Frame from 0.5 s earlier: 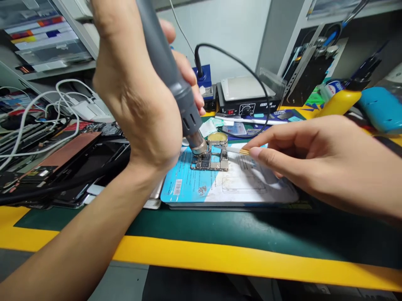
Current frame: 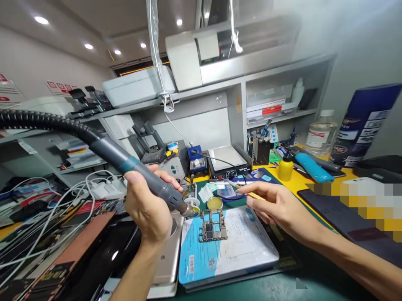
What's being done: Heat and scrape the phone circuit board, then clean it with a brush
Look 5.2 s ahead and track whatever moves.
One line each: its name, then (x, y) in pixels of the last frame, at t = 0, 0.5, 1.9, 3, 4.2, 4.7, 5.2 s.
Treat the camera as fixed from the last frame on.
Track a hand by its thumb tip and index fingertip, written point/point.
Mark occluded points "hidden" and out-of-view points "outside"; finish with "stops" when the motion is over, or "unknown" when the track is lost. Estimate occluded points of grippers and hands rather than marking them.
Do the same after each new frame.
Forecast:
grey hot air gun with black hose: (141, 174) (136, 175) (152, 179) (154, 177) (152, 174) stops
gold-handled scraper knife: (251, 195) (254, 189) (252, 198) (273, 154) hidden hidden hidden
left hand: (126, 174)/(159, 170) (127, 174)/(155, 171) (146, 179)/(170, 178) (147, 181)/(173, 181) (148, 180)/(174, 184) (144, 177)/(169, 182) (148, 176)/(172, 180)
right hand: (247, 198)/(237, 196) (250, 176)/(248, 191) (244, 199)/(251, 205) (254, 158)/(253, 162) (242, 124)/(241, 122) (243, 165)/(251, 170) (262, 204)/(266, 201)

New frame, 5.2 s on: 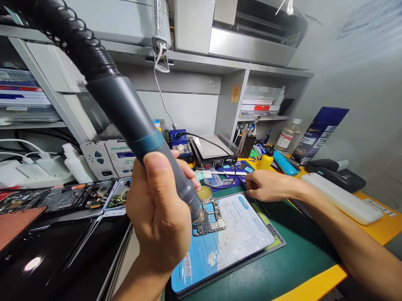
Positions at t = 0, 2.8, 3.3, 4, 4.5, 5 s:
grey hot air gun with black hose: (152, 149) hidden hidden (21, 43) outside (95, 35)
small clear box with yellow label: hidden hidden hidden (234, 161) (238, 170) hidden
right hand: (247, 192)/(249, 189) (274, 83)/(272, 86) unknown

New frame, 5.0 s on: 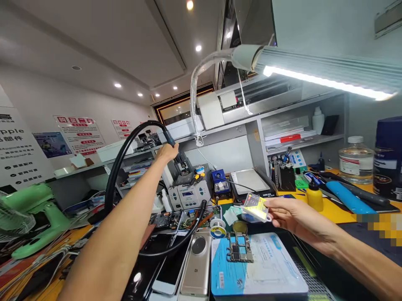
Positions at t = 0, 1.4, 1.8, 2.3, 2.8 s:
left hand: (182, 142)/(177, 139) (261, 235)/(241, 205) (256, 234)/(242, 211) (250, 237)/(253, 233) (246, 232)/(250, 233)

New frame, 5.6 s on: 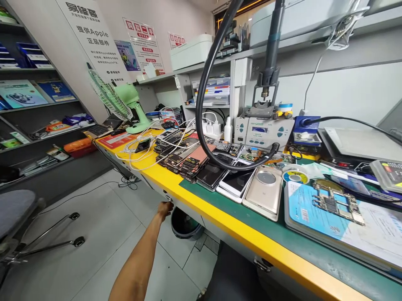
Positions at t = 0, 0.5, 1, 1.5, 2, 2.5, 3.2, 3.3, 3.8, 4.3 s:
small clear box with yellow label: hidden (401, 181) outside outside (385, 174) (300, 157) (268, 187) (267, 189) (250, 189) (254, 187)
metal tweezers: (234, 163) (234, 163) hidden hidden hidden hidden hidden hidden hidden (311, 142)
left hand: (201, 206)/(199, 193) (351, 200)/(338, 180) outside/(387, 161) outside/(360, 154) (397, 168)/(377, 162) (295, 154)/(291, 153) (272, 182)/(261, 183) (270, 182)/(260, 183) (245, 186)/(236, 173) (254, 191)/(244, 174)

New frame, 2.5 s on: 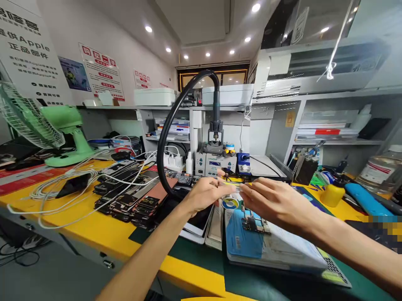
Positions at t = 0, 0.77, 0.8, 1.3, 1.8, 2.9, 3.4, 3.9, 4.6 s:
small clear box with yellow label: (235, 189) (216, 223) (216, 225) (201, 229) (206, 225) (217, 218) (212, 216) (210, 214) hidden
left hand: (232, 187)/(231, 184) (217, 217)/(211, 219) (216, 218)/(210, 219) (194, 229)/(189, 213) (205, 231)/(197, 211) (219, 228)/(216, 205) (215, 220)/(211, 202) (213, 221)/(211, 202) (214, 207)/(212, 205)
right hand: (247, 199)/(239, 199) (228, 237)/(222, 238) (227, 238)/(223, 240) (214, 201)/(218, 197) (238, 176)/(240, 173) (228, 221)/(230, 225) (226, 224)/(232, 229) (221, 223)/(228, 221) (220, 218)/(219, 225)

